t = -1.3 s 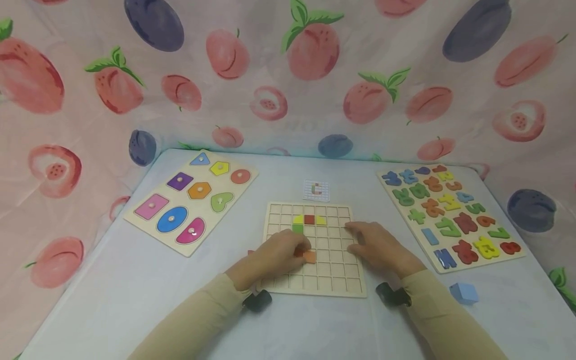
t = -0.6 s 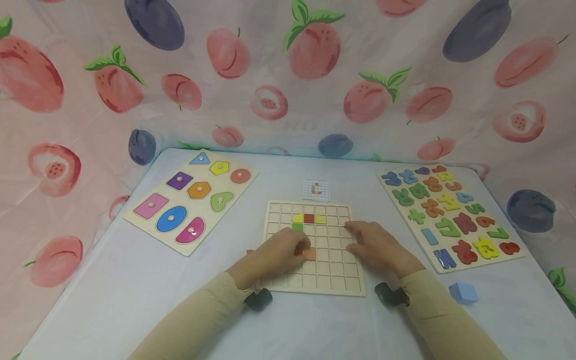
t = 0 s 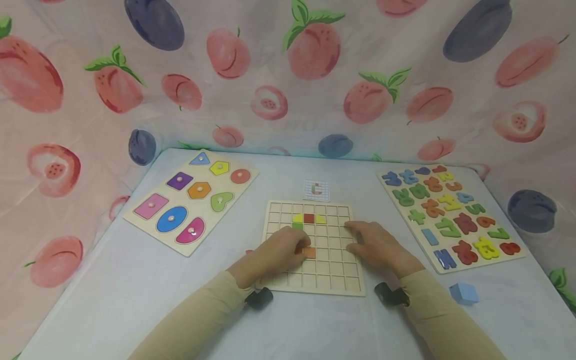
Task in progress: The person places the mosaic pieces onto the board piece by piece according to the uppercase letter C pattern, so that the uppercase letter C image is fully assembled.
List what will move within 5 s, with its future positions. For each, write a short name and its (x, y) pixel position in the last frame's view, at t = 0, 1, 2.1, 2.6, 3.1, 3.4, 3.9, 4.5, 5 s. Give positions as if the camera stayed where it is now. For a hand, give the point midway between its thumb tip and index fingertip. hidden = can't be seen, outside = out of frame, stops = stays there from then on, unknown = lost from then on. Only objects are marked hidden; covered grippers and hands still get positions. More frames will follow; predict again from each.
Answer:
red quarter-circle mosaic tile: (248, 252) (248, 252) (248, 252) (254, 253) (255, 249) (255, 247) (255, 246) (254, 241) (272, 237)
left hand: (309, 250) (294, 239) (257, 247) (252, 246) (253, 240) (253, 237) (254, 239) (257, 239) (274, 236)

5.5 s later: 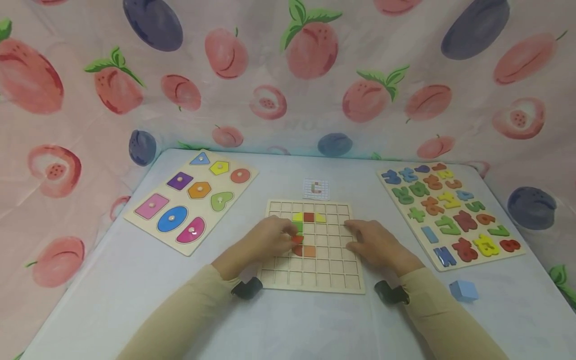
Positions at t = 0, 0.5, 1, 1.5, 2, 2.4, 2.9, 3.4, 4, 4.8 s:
red quarter-circle mosaic tile: (297, 240) (311, 245) (318, 247) (320, 249) stops
left hand: (298, 240) (313, 243) (320, 245) (321, 247) (323, 248) (324, 247) (324, 247) (324, 247) (324, 247) (317, 243)

